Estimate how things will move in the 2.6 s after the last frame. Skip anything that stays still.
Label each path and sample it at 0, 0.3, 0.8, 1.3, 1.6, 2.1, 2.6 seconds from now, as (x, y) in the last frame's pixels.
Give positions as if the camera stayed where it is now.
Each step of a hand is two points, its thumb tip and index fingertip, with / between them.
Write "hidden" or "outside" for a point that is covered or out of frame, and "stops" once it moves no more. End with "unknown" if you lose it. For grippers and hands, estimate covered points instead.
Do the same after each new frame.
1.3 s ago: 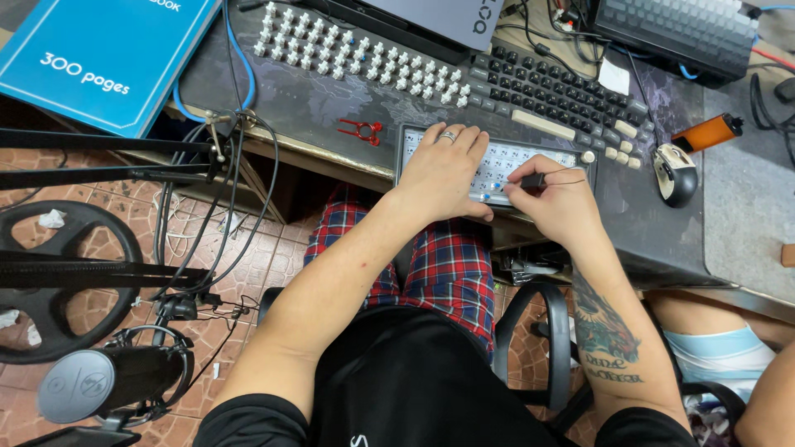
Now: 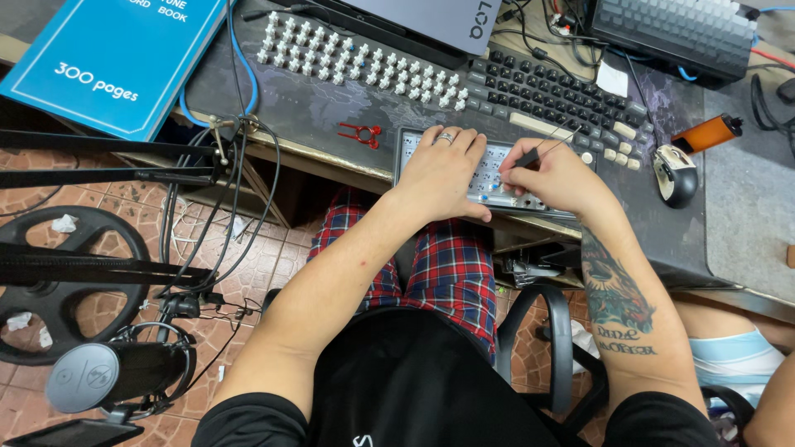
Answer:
black keycap and switch puller with wire loop: (528, 159) (525, 155) (524, 173) stops
right hand: (508, 176)/(507, 176) (504, 172)/(502, 177) (499, 183)/(498, 183) (500, 191)/(502, 183) stops

